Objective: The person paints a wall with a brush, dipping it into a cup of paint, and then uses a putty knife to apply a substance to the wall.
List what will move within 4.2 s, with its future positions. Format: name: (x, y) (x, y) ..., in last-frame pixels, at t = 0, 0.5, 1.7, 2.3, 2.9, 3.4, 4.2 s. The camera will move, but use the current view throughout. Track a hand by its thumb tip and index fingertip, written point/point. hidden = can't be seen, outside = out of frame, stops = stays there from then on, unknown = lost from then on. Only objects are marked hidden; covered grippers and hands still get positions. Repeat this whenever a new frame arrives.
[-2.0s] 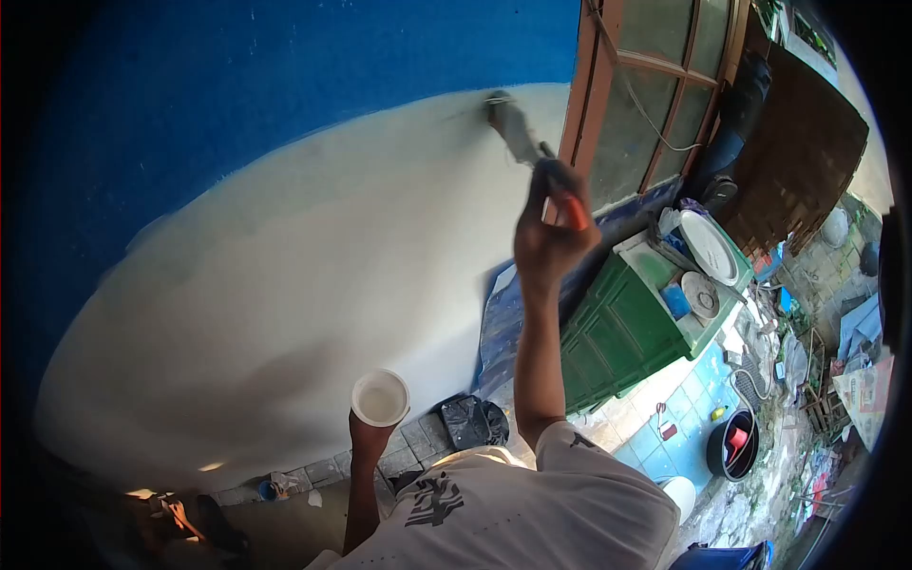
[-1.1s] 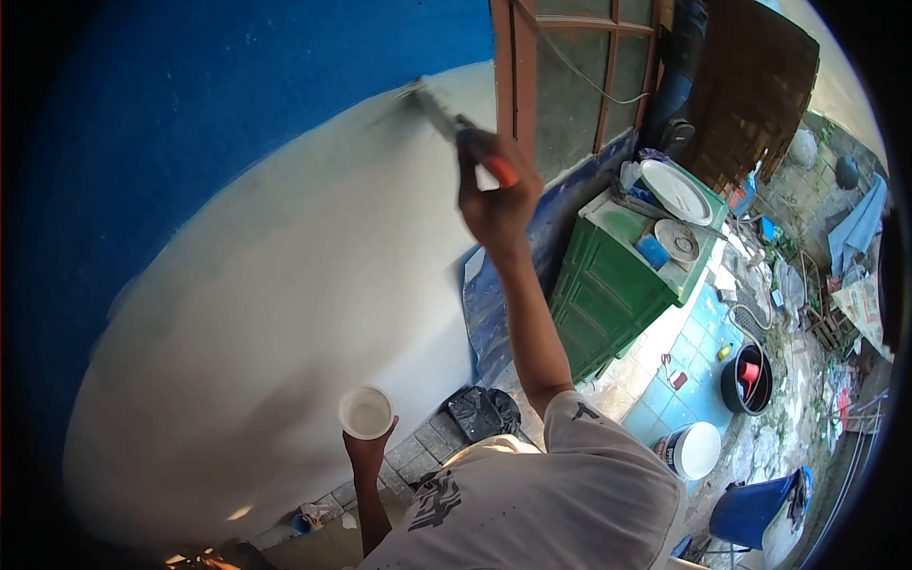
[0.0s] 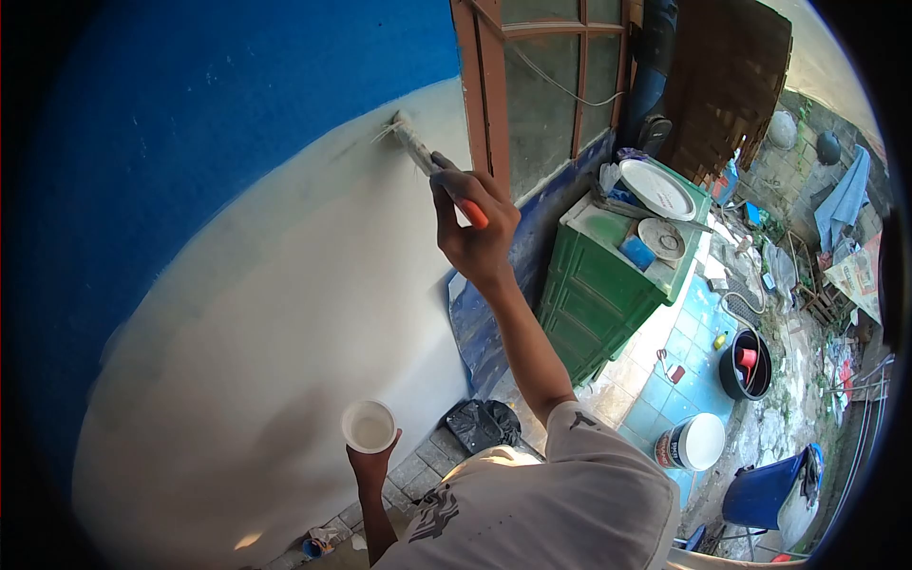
paintbrush with orange-tipped handle: (435, 167) (409, 189) (321, 242) (313, 240) (402, 188) (207, 342) (160, 410)
white plastic paint cup: (369, 427) (374, 419) (372, 422) (365, 432) (377, 431) (359, 447) (318, 476)
left hand: (397, 431)/(374, 422) (403, 425)/(379, 414) (401, 427)/(374, 416) (392, 436)/(368, 427) (401, 438)/(377, 426) (382, 451)/(354, 439) (341, 488)/(311, 467)
right hand: (446, 181)/(447, 173) (422, 210)/(423, 201) (344, 265)/(343, 258) (332, 276)/(318, 261) (403, 201)/(406, 191) (234, 367)/(219, 365) (183, 432)/(173, 429)

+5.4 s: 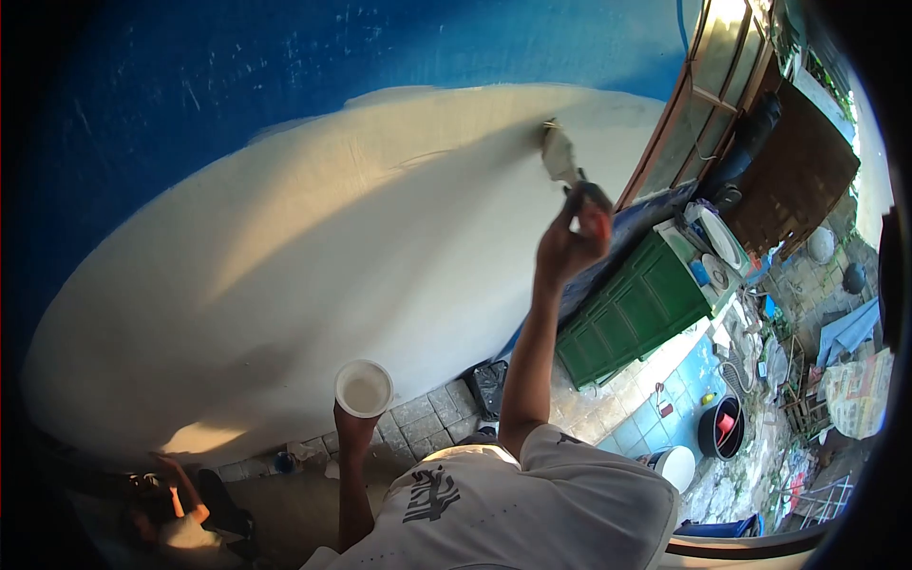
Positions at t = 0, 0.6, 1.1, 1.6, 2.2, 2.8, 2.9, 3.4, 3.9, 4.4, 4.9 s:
paintbrush with orange-tipped handle: (569, 174) (566, 178) (417, 355) (390, 364) (401, 379) (418, 377) (417, 381) (419, 387) (418, 384) (446, 336) (581, 180)
white plastic paint cup: (363, 389) (380, 380) (365, 359) (357, 373) (361, 379) (369, 381) (370, 381) (374, 388) (363, 390) (372, 369) (378, 369)
left hand: (388, 402)/(364, 385) (404, 394)/(380, 374) (377, 368)/(348, 343) (358, 373)/(328, 355) (359, 372)/(332, 355) (373, 374)/(339, 358) (372, 375)/(340, 359) (369, 380)/(341, 365) (370, 384)/(338, 368) (390, 380)/(355, 360) (404, 376)/(371, 362)
right hand: (568, 191)/(574, 186) (585, 197)/(591, 192) (447, 357)/(444, 344) (390, 367)/(393, 352) (398, 379)/(406, 373) (416, 374)/(424, 372) (415, 377)/(423, 374) (417, 382)/(425, 380) (421, 381)/(427, 379) (482, 316)/(483, 326) (621, 201)/(613, 198)

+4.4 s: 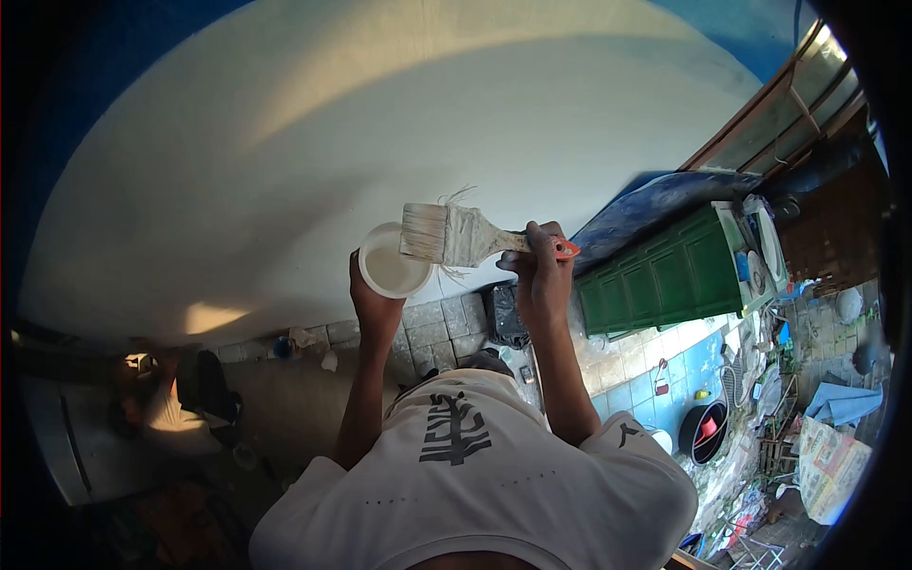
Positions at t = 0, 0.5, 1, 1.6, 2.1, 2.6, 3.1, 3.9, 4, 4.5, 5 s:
paintbrush with orange-tipped handle: (487, 239) (677, 114) (663, 86) (635, 91) (732, 127) (598, 86) (505, 88) (443, 92) (367, 95) (616, 76) (318, 67)
white plastic paint cup: (393, 261) (400, 263) (427, 252) (480, 232) (478, 233) (506, 237) (419, 264) (363, 292) stops
left hand: (410, 277)/(376, 248) (426, 276)/(393, 253) (452, 266)/(420, 242) (502, 248)/(474, 221) (500, 248)/(472, 226) (523, 247)/(501, 217) (446, 272)/(414, 249) (385, 305)/(351, 282) stops
right hand: (534, 226)/(531, 238) (713, 152)/(705, 147) (690, 106)/(681, 100) (622, 129)/(641, 117) (731, 141)/(736, 140) (599, 121)/(612, 108) (487, 137)/(502, 122) (427, 146)/(428, 130) (359, 153)/(362, 134) (637, 101)/(640, 94) (327, 129)/(324, 101)

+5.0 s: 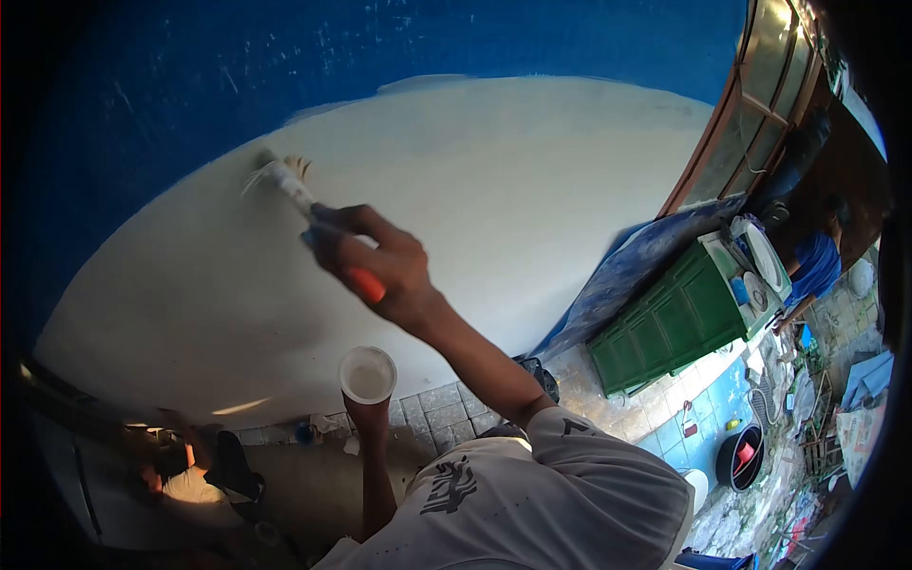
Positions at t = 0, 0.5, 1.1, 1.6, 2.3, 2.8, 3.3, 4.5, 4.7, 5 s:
paintbrush with orange-tipped handle: (309, 209) (513, 161) (632, 152) (705, 152) (734, 159) (702, 154) (672, 158) (695, 143) (642, 160) (714, 147)
white plastic paint cup: (368, 376) (335, 401) (349, 383) (414, 340) (495, 319) (496, 310) (494, 321) (516, 329) (522, 321) (511, 327)
left hand: (392, 383)/(361, 370) (359, 402)/(328, 395) (375, 385)/(343, 376) (445, 346)/(414, 333) (521, 327)/(491, 310) (518, 317)/(493, 303) (517, 328)/(492, 314) (536, 335)/(513, 321) (542, 330)/(517, 315) (532, 334)/(507, 320)
right hand: (323, 256)/(316, 238) (526, 181)/(533, 176) (637, 164)/(646, 159) (697, 162)/(706, 155) (734, 168)/(736, 166) (705, 170)/(711, 164) (669, 181)/(679, 171) (684, 163)/(692, 153) (641, 188)/(650, 179) (723, 157)/(723, 154)

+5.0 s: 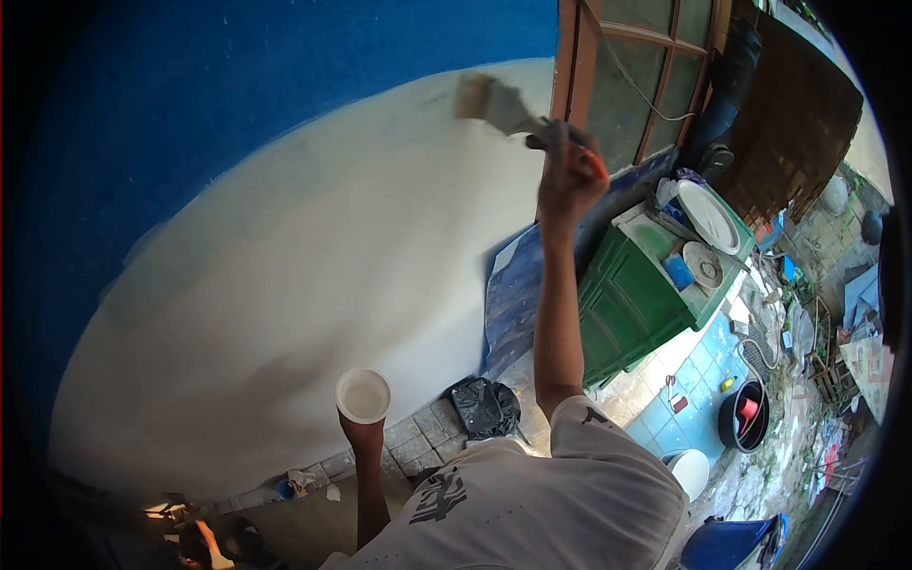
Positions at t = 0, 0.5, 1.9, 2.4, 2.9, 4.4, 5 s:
paintbrush with orange-tipped handle: (527, 121) (401, 167) (335, 212) (411, 167) (213, 298) (280, 223) (391, 152)
white plastic paint cup: (362, 396) (363, 396) (350, 422) (347, 414) (336, 416) (282, 450) (267, 434)
left hand: (387, 399)/(358, 389) (386, 399)/(356, 389) (372, 426)/(341, 414) (364, 420)/(333, 407) (357, 420)/(329, 410) (300, 459)/(272, 443) (285, 438)/(265, 429)
right hand: (549, 131)/(549, 126) (403, 202)/(407, 186) (341, 248)/(337, 231) (433, 180)/(436, 168) (240, 317)/(234, 308) (284, 249)/(282, 238) (410, 155)/(422, 150)

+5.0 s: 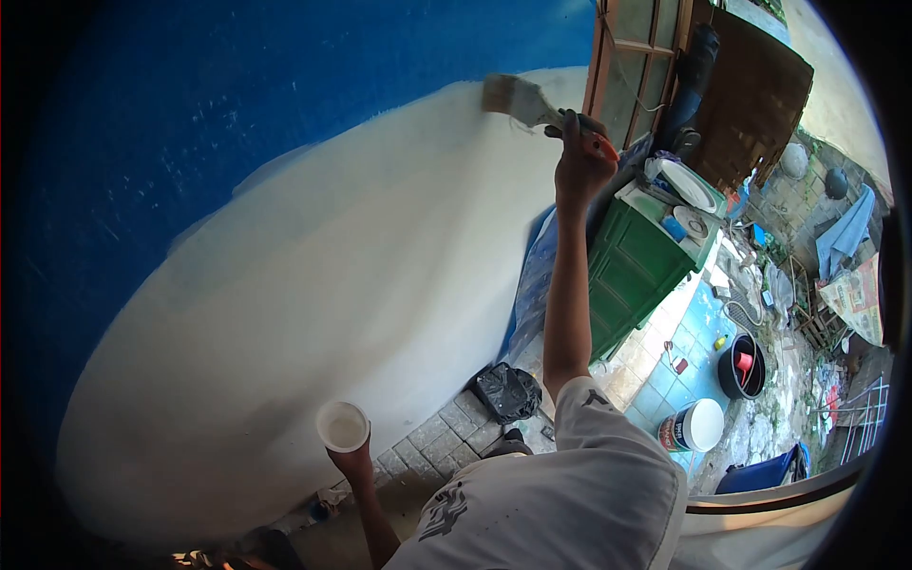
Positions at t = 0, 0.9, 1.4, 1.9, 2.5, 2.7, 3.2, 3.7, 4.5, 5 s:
paintbrush with orange-tipped handle: (544, 114) (593, 116) (575, 123) (594, 174) (582, 260) (588, 262) (592, 273) (579, 292) (577, 288) (593, 270)
white plastic paint cup: (342, 426) (384, 388) (409, 361) (453, 330) (505, 311) (508, 312) (518, 299) (522, 298) (530, 294) (499, 300)
left hand: (363, 426)/(338, 421) (407, 387)/(383, 383) (436, 362)/(407, 354) (461, 335)/(442, 310) (516, 321)/(491, 296) (514, 318)/(493, 294) (518, 298)/(501, 275) (527, 289)/(504, 266) (533, 280)/(508, 261) (511, 297)/(487, 283)
right hand: (563, 116)/(567, 114) (595, 120)/(600, 116) (586, 135)/(587, 130) (623, 172)/(619, 170) (599, 269)/(598, 255) (602, 267)/(604, 256) (602, 278)/(611, 266) (583, 308)/(592, 294) (579, 307)/(582, 286) (600, 278)/(605, 268)

